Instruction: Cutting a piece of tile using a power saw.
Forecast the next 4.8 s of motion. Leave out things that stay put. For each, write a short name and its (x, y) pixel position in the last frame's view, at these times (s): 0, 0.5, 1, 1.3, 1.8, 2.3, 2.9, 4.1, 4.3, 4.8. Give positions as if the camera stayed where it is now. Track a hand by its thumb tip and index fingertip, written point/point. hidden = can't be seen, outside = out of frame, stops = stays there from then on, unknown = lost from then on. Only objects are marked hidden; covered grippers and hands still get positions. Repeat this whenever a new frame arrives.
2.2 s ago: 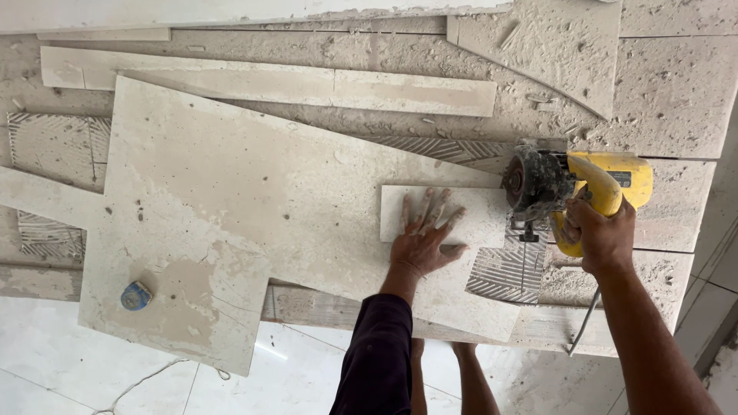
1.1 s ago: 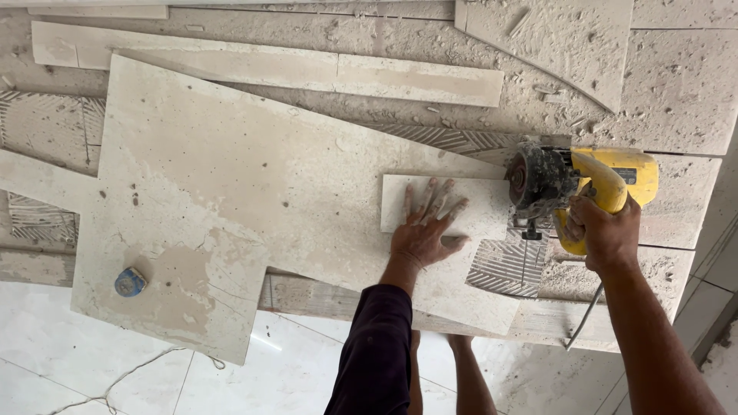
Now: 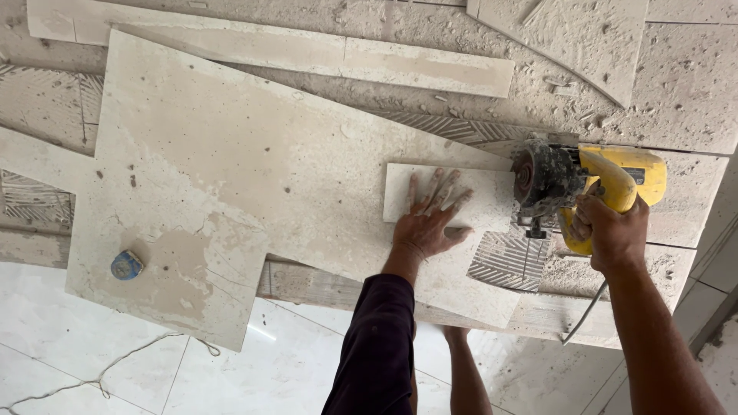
yellow power saw: (586, 183) (585, 185) (583, 189) (582, 190) (582, 192) (581, 194) (579, 197) (577, 204) stops
right hand: (583, 198)/(591, 199) (582, 201)/(588, 198) (582, 204)/(588, 202) (582, 206)/(588, 206) (579, 208)/(587, 210) (579, 211)/(586, 211) (578, 213)/(585, 212) (576, 221)/(584, 220) stops

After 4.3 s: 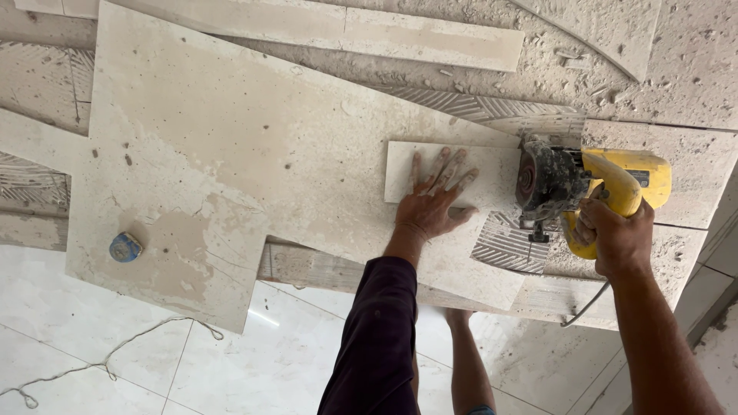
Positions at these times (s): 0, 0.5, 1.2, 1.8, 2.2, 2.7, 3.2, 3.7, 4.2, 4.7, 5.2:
yellow power saw: (588, 184) (587, 188) (586, 192) (583, 195) (582, 199) (584, 206) (626, 253) (656, 288) (689, 277) (698, 242) (664, 226)
small rectangular white tile: (451, 175) (451, 175) (452, 174) (451, 174) (451, 175) (451, 177) (455, 175) (459, 179) (465, 182) (473, 182) (458, 181)
left hand: (477, 212)/(478, 168) (476, 212)/(477, 168) (477, 211)/(477, 167) (476, 212)/(477, 168) (476, 211)/(477, 169) (476, 211)/(477, 169) (481, 214)/(479, 171) (483, 216)/(483, 170) (483, 217)/(484, 169) (480, 215)/(484, 150) (467, 209)/(470, 142)
right hand: (586, 203)/(595, 202) (586, 206)/(592, 205) (584, 209)/(591, 210) (580, 212)/(588, 212) (581, 217)/(588, 216) (583, 223)/(591, 225) (648, 268)/(656, 264) (689, 293)/(695, 295) outside/(729, 268) outside/(728, 219) outside/(716, 216)

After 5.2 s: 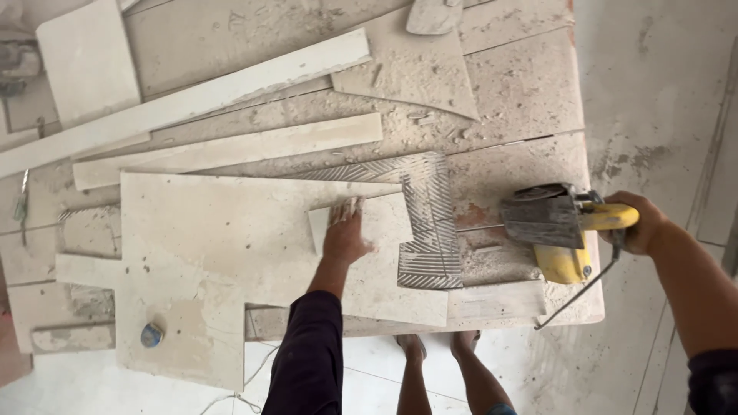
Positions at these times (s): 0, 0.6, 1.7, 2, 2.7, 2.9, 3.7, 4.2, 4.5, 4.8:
yellow power saw: (563, 227) (555, 230) (551, 243) (552, 242) (552, 244) (546, 241) (546, 246) (550, 248) (555, 248) (556, 245)
small rectangular white tile: (360, 226) (350, 244) (363, 246) (364, 245) (348, 256) (347, 256) (351, 261) (367, 263) (368, 263) (375, 262)
left hand: (376, 247)/(358, 196) (359, 264)/(356, 224) (396, 266)/(354, 242) (402, 269)/(349, 257) (372, 298)/(345, 264) (368, 296)/(346, 271) (346, 296)/(362, 297) (368, 294)/(377, 295) (373, 292)/(385, 295) (377, 291)/(392, 295)
right hand: (610, 195)/(600, 208) (601, 201)/(589, 215) (599, 227)/(581, 226) (601, 227)/(589, 224) (601, 230)/(591, 225) (595, 228)/(586, 224) (594, 235)/(584, 230) (596, 238)/(590, 234) stops

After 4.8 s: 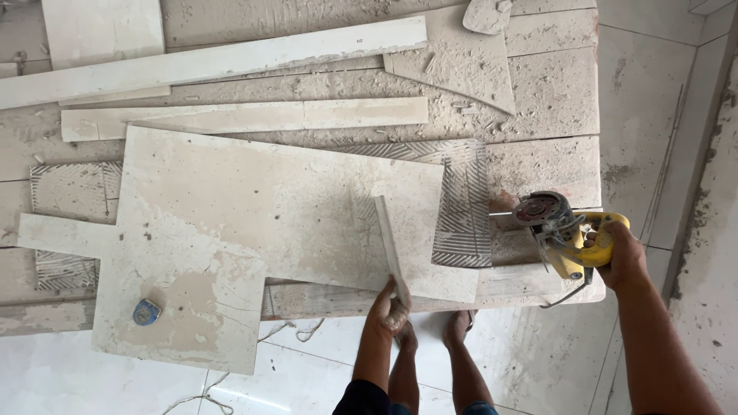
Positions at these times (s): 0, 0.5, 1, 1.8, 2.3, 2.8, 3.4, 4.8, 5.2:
yellow power saw: (566, 234) (564, 238) (559, 243) (553, 246) (543, 250) (536, 253) (519, 221) (503, 197) (502, 197)
small rectangular white tile: (392, 250) (409, 246) (417, 256) (423, 261) (424, 261) (425, 263) stops
left hand: (396, 278)/(407, 283) (399, 276)/(416, 284) (407, 288)/(421, 289) (416, 281)/(428, 286) (412, 277)/(422, 294) (413, 279)/(424, 291) stops
right hand: (608, 225)/(598, 224) (603, 227)/(595, 230) (600, 236)/(593, 239) (588, 237)/(576, 235) (568, 243)/(564, 240) (558, 245)/(563, 247) (525, 232)/(531, 236) (501, 209)/(507, 212) (500, 209)/(505, 210)

